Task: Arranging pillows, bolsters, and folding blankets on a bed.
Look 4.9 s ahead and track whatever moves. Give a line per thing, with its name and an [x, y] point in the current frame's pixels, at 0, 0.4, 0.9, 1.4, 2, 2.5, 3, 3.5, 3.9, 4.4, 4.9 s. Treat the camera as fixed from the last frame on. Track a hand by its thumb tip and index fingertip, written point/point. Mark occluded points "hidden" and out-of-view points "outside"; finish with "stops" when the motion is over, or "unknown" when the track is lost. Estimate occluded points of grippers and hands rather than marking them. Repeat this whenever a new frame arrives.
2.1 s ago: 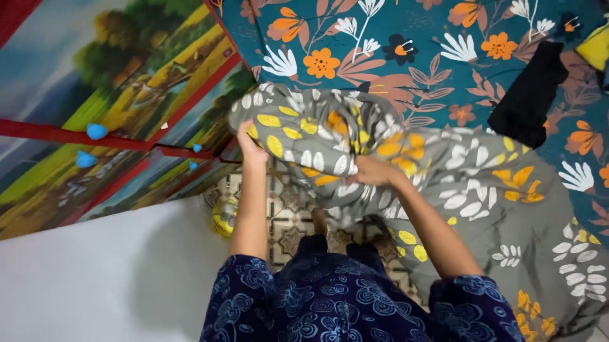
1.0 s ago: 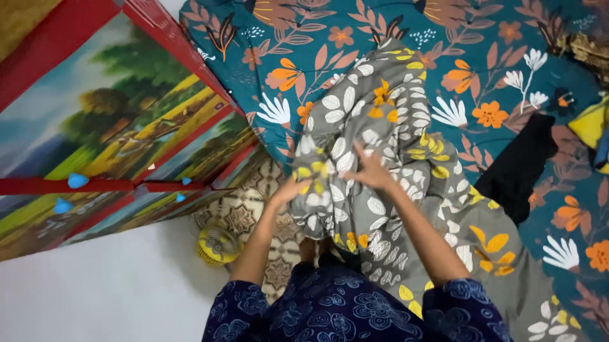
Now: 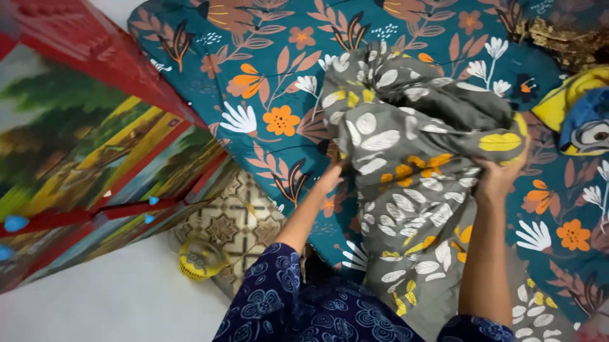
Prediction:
grey leaf-patterned blanket: [423, 190] [426, 187] [389, 189] [390, 171] [372, 183] [372, 214] [370, 228] [371, 248] [378, 237] [349, 189] [339, 165]
left hand: [343, 157]/[348, 153] [317, 45]/[316, 44] [304, 153]/[299, 138] [337, 151]/[338, 142] [222, 184]/[220, 190] [279, 178]/[252, 156] [249, 203]/[252, 175] [271, 158]/[266, 145] [296, 116]/[289, 100] [293, 63]/[288, 45] [304, 59]/[294, 50]
right hand: [482, 160]/[520, 136] [494, 154]/[516, 130] [381, 113]/[404, 84] [419, 73]/[459, 39] [285, 135]/[287, 112] [289, 192]/[313, 174] [268, 211]/[271, 205] [319, 200]/[321, 193] [366, 155]/[366, 152] [375, 102]/[387, 100] [357, 90]/[374, 94]

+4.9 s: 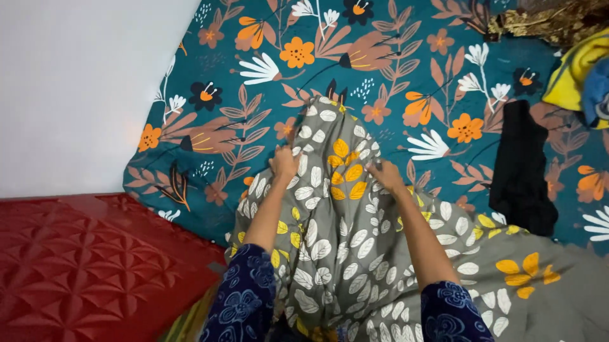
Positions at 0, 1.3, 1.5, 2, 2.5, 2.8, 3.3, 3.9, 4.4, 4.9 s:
grey leaf-patterned blanket: [381, 247] [433, 256] [427, 265] [436, 283] [433, 318] outside outside [476, 328] outside outside
left hand: [299, 154]/[286, 149] [310, 244]/[305, 225] [300, 256]/[291, 240] [318, 290]/[321, 284] [287, 320]/[297, 308] [275, 338]/[287, 316] outside/[441, 337] outside outside outside
right hand: [365, 164]/[381, 156] [354, 273]/[345, 254] [361, 274]/[353, 254] outside outside outside outside outside outside outside

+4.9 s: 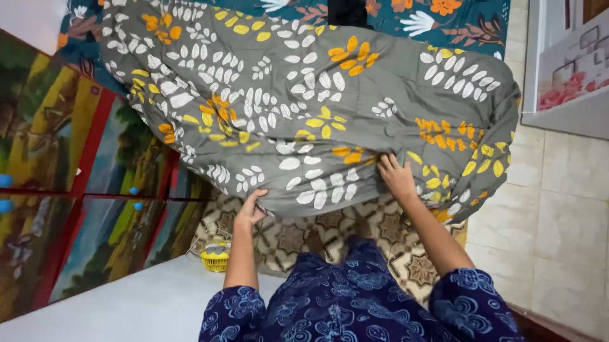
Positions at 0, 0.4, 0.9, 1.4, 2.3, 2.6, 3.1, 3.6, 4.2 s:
grey leaf-patterned blanket: [309, 109] [320, 106] [338, 112] [342, 115] [363, 112] [375, 117] [378, 119] [376, 116] [416, 104]
left hand: [265, 189]/[275, 185] [291, 183]/[305, 173] [390, 175]/[379, 175] [392, 167]/[382, 171] [389, 196]/[391, 183] [424, 193]/[412, 197] [437, 193]/[422, 197] [467, 186]/[472, 181] [484, 194]/[467, 187]
right hand: [385, 175]/[377, 162] [389, 171]/[384, 169] [429, 173]/[424, 155] [463, 179]/[454, 148] [488, 151]/[493, 142] [490, 151]/[484, 151] [486, 134]/[490, 124] [488, 93]/[496, 68] [503, 75]/[487, 79]

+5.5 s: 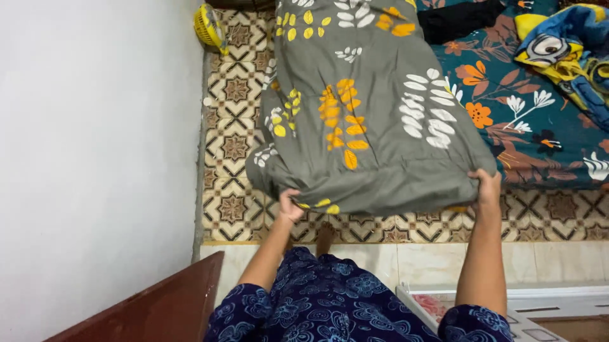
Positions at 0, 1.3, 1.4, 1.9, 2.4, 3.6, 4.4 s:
grey leaf-patterned blanket: [357, 95] [358, 74] [355, 73] [356, 43] [355, 56] [362, 30] [362, 30]
black garment: [459, 21] [459, 21] [459, 21] [459, 21] [459, 21] outside outside
left hand: [297, 189]/[310, 183] [356, 175]/[355, 155] [360, 166]/[362, 146] [391, 112]/[391, 91] [406, 111]/[404, 99] [428, 53]/[417, 41] [517, 94]/[511, 79]
right hand: [470, 172]/[481, 161] [388, 182]/[390, 168] [388, 176]/[390, 166] [420, 123]/[430, 111] [423, 133]/[425, 136] outside [567, 109]/[584, 108]

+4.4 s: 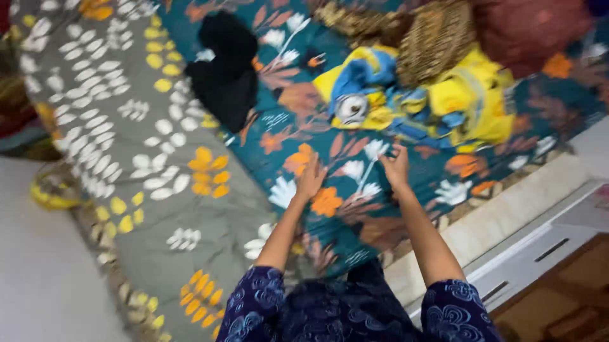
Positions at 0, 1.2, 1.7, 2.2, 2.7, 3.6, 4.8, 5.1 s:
yellow and blue Minion blanket: [419, 100] [376, 100] [356, 84] [269, 132] [274, 144] [317, 131] [329, 140] [327, 134]
left hand: [326, 168]/[316, 152] [357, 157]/[378, 166] [286, 110]/[308, 105] [250, 173]/[259, 166] [294, 206]/[290, 203] [281, 227]/[281, 221] [269, 138]/[266, 137] [269, 139]/[261, 134]
right hand: [378, 154]/[392, 144] [426, 103]/[415, 87] [445, 98]/[419, 85] [348, 184]/[337, 184] [341, 183]/[360, 147] [410, 122]/[411, 119] [399, 220]/[378, 207] [393, 205]/[384, 182]

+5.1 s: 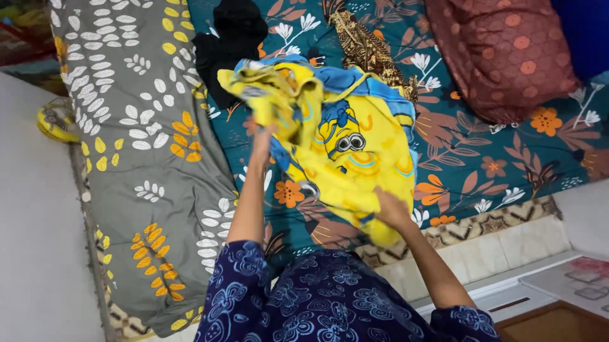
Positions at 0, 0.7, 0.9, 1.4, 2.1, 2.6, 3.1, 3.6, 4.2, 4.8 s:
yellow and blue Minion blanket: [333, 138] [334, 152] [335, 154] [344, 148] [327, 132] [338, 164] [313, 137] [217, 55] [253, 123] [254, 144]
left hand: [276, 127]/[270, 121] [274, 140]/[257, 141] [274, 145]/[266, 136] [331, 172]/[334, 153] [286, 181]/[271, 169] [256, 178]/[259, 174] [230, 124]/[232, 114] [133, 108]/[122, 93] [211, 207]/[209, 194] [188, 179]/[196, 174]
right hand: [373, 220]/[372, 196] [415, 195]/[417, 184] [407, 188]/[405, 176] [363, 169]/[346, 158] [305, 125]/[306, 113] [348, 183]/[345, 161] [296, 82]/[286, 76] [324, 47]/[310, 21] [335, 144]/[325, 140] [327, 128]/[321, 122]

